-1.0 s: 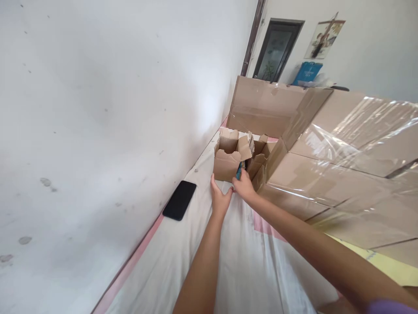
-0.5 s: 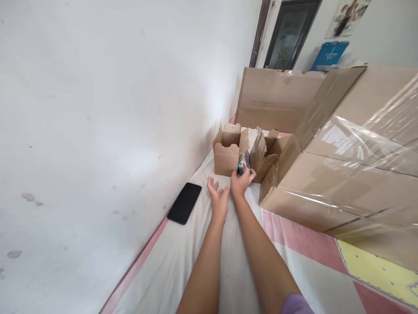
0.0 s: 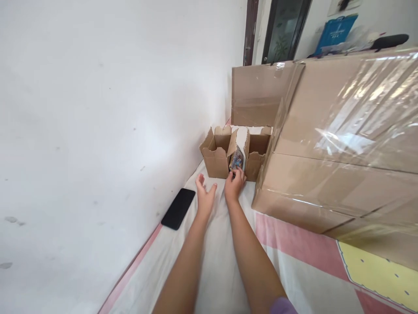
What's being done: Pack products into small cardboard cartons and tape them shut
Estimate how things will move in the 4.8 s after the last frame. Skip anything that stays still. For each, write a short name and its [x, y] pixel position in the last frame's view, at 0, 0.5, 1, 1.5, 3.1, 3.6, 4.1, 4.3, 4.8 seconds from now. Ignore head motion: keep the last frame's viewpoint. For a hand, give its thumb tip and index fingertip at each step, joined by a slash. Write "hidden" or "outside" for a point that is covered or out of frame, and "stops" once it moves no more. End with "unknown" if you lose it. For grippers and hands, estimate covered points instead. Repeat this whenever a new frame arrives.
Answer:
small brown cardboard carton: [217, 154] [212, 146] [228, 220] outside hidden hidden hidden hidden hidden
blue and white printed pouch: [237, 160] [233, 151] outside hidden hidden hidden hidden hidden hidden
left hand: [215, 181]/[202, 173] [198, 160]/[201, 159] unknown
right hand: [232, 173]/[230, 172] [223, 167]/[219, 166] outside outside unknown

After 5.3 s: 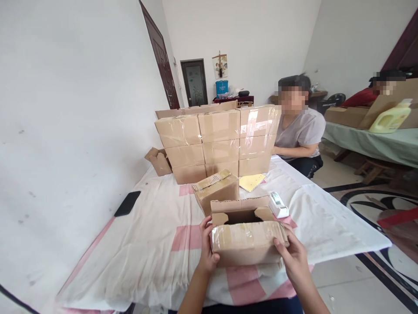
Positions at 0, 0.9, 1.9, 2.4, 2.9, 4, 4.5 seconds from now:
left hand: [217, 259]/[214, 226] [226, 255]/[220, 238] [224, 259]/[215, 229] stops
right hand: [273, 236]/[271, 230] [270, 220]/[264, 219] [279, 204]/[281, 207] [281, 201]/[281, 210] [283, 201]/[288, 210] [290, 212]/[293, 220] [287, 216]/[287, 223]

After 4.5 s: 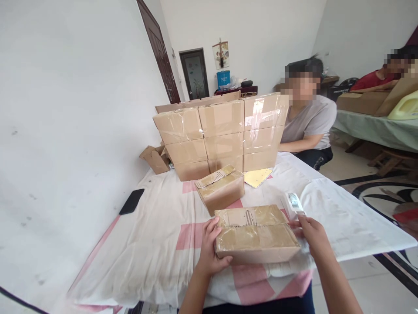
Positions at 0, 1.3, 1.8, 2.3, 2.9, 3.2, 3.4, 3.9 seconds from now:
right hand: [298, 214]/[298, 222] [303, 242]/[306, 247] stops

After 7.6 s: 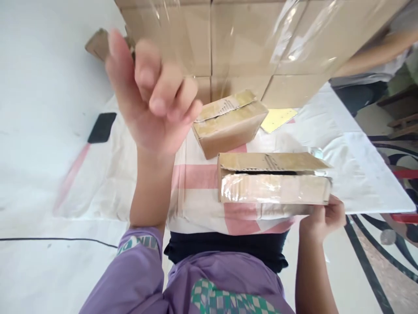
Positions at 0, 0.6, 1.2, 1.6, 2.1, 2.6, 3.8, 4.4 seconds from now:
small brown cardboard carton: [274, 181] [270, 192] stops
left hand: [100, 41]/[163, 90] [248, 276]/[246, 258] [243, 266]/[235, 264] [242, 257]/[238, 258] [234, 234]/[233, 235] [232, 229]/[232, 232] stops
right hand: [321, 200]/[324, 203] [233, 270]/[237, 276] [236, 266]/[234, 252] [243, 257]/[243, 262] [247, 236]/[248, 240] [243, 232]/[246, 239] [239, 232]/[244, 240] [239, 231]/[243, 239]

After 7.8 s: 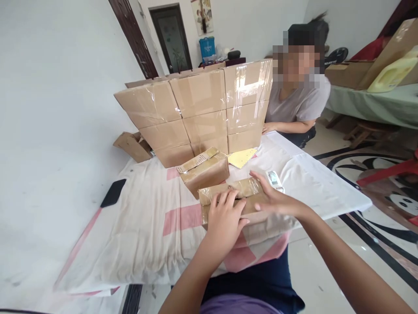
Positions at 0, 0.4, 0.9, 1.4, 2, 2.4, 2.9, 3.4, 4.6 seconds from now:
small brown cardboard carton: [235, 201] [262, 211] [353, 204] [308, 161] [283, 138] [267, 138] stops
small taped cardboard carton: [204, 171] [206, 169] [233, 142] [283, 137] hidden hidden hidden hidden hidden
open brown cardboard carton: [134, 147] [134, 147] [134, 147] [134, 147] [134, 147] [134, 147] [132, 141] [128, 144] [222, 212]
green and white milk carton: hidden hidden hidden hidden hidden [144, 145] [144, 145] [139, 137] [252, 167]
left hand: [248, 219]/[247, 203] [197, 181]/[184, 159] [230, 166]/[213, 146] [291, 143]/[288, 138] [188, 172]/[191, 172] [144, 160]/[131, 159] [141, 151]/[126, 152] [141, 152]/[120, 155] [198, 238]/[185, 201]
right hand: [252, 206]/[249, 175] [277, 228]/[289, 199] [338, 238]/[405, 220] unknown

